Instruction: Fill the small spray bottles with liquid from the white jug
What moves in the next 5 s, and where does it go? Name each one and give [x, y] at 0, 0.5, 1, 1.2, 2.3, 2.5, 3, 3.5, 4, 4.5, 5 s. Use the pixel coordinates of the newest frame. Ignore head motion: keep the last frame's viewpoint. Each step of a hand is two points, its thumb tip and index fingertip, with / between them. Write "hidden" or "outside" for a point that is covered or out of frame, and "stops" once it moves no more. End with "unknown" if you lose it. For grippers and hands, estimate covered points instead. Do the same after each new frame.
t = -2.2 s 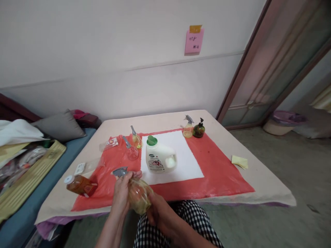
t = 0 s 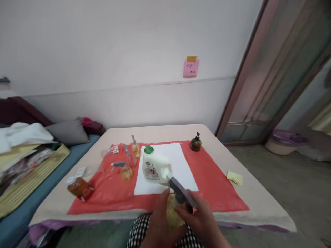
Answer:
yellow spray bottle: [175, 210] outside outside outside [151, 223] [165, 200] [164, 154] [155, 141] [150, 139] [153, 139] [167, 163]
grey spray head with tube: [181, 192] [140, 206] [118, 217] [115, 212] [98, 191] [96, 189] [92, 193] [92, 195] [88, 198] [86, 202] [87, 209]
right hand: [175, 206]/[175, 195] [180, 223]/[157, 229] [168, 241]/[160, 226] outside/[167, 215] [167, 214]/[158, 204] [178, 196]/[171, 190] [171, 148]/[171, 145] [157, 138]/[161, 132] [148, 138]/[152, 127] [151, 140]/[157, 129] [176, 159]/[173, 162]

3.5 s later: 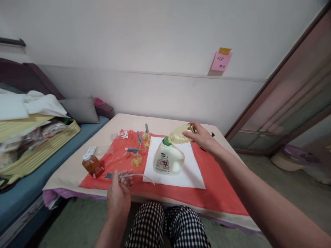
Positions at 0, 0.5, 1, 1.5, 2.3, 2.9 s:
yellow spray bottle: [180, 134] [176, 131] [179, 132] [189, 157] [189, 185] [179, 208]
grey spray head with tube: [117, 176] [115, 178] [114, 180] [116, 185] [107, 192] [137, 187]
left hand: [118, 171]/[126, 172] [118, 173]/[124, 174] [117, 175]/[124, 176] [121, 178]/[127, 178] [119, 178]/[128, 177] [152, 184]/[158, 177]
right hand: [184, 132]/[186, 126] [175, 130]/[179, 119] [179, 132]/[183, 122] [197, 156]/[193, 159] [202, 182]/[194, 180] [195, 215]/[189, 194]

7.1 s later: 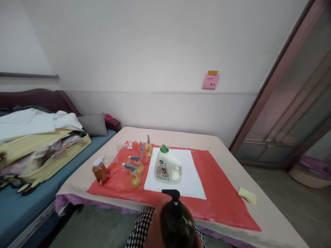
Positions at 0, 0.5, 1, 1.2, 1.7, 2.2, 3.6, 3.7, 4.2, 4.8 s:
dark green pump bottle: [177, 225] outside [171, 241] [171, 243] [175, 234] [176, 236] [176, 212] [177, 209] [177, 210] [183, 199]
black pump head with tube: [174, 198] [143, 213] [141, 201] [145, 200] [147, 195] [147, 196] [154, 181] [156, 179] [154, 184] [144, 170]
left hand: [183, 236]/[170, 202] [162, 213]/[165, 221] [159, 200]/[162, 213] [162, 199]/[165, 211] [162, 193]/[165, 206] [163, 195]/[165, 207] [161, 185]/[159, 180] [161, 182]/[160, 175] [161, 183]/[161, 183] [143, 169]/[142, 164]

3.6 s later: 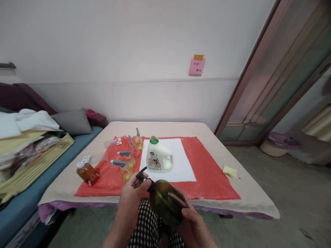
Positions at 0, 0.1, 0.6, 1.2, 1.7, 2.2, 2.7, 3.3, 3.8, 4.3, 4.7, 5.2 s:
dark green pump bottle: [167, 203] [168, 199] [168, 201] [174, 188] [176, 144] [168, 137] [159, 131] [156, 131] [168, 157] [164, 172] [150, 181] [146, 197]
black pump head with tube: [143, 176] [145, 174] [143, 179] [131, 167] [114, 170] [115, 174] [113, 177] [109, 181] [113, 176] [109, 174] [126, 178] [126, 180]
left hand: [150, 179]/[148, 174] [150, 177]/[149, 168] [150, 178]/[151, 177] [130, 165]/[129, 160] [112, 169]/[112, 165] [112, 174]/[111, 171] [110, 177]/[109, 173] [106, 180]/[105, 177] [110, 175]/[109, 172] [105, 171]/[104, 169] [127, 178]/[124, 172] [125, 178]/[130, 173]
right hand: [183, 210]/[172, 187] [182, 204]/[172, 186] [182, 203]/[171, 186] [187, 186]/[176, 182] [184, 142]/[182, 142] [171, 132]/[172, 130] [157, 130]/[159, 122] [155, 133]/[154, 120] [176, 154]/[168, 157] [173, 166]/[169, 164] [162, 175]/[158, 167] [157, 187]/[147, 187]

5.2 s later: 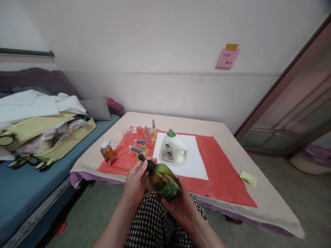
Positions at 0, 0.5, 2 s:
dark green pump bottle: [164, 182] [157, 189] [157, 162]
black pump head with tube: [147, 163] [143, 167] [154, 156]
white jug with green spout: [173, 149] [173, 149] [183, 144]
left hand: [147, 161]/[150, 158] [147, 170]/[145, 164] [160, 161]/[153, 155]
right hand: [175, 175]/[164, 174] [168, 181]/[152, 188] [189, 147]/[189, 147]

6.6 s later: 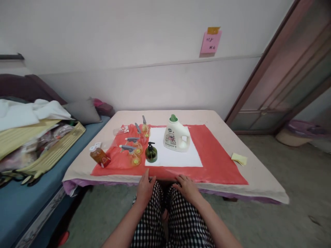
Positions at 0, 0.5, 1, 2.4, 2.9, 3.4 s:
left hand: [154, 176]/[150, 169] [147, 173]/[147, 178] [136, 175]/[133, 179] [154, 162]/[160, 175] [154, 162]/[159, 176] [154, 155]/[149, 150]
right hand: [175, 185]/[175, 178] [175, 183]/[176, 179] [176, 184]/[176, 179] [182, 158]/[179, 174] [183, 159]/[184, 174] [175, 171]/[177, 183]

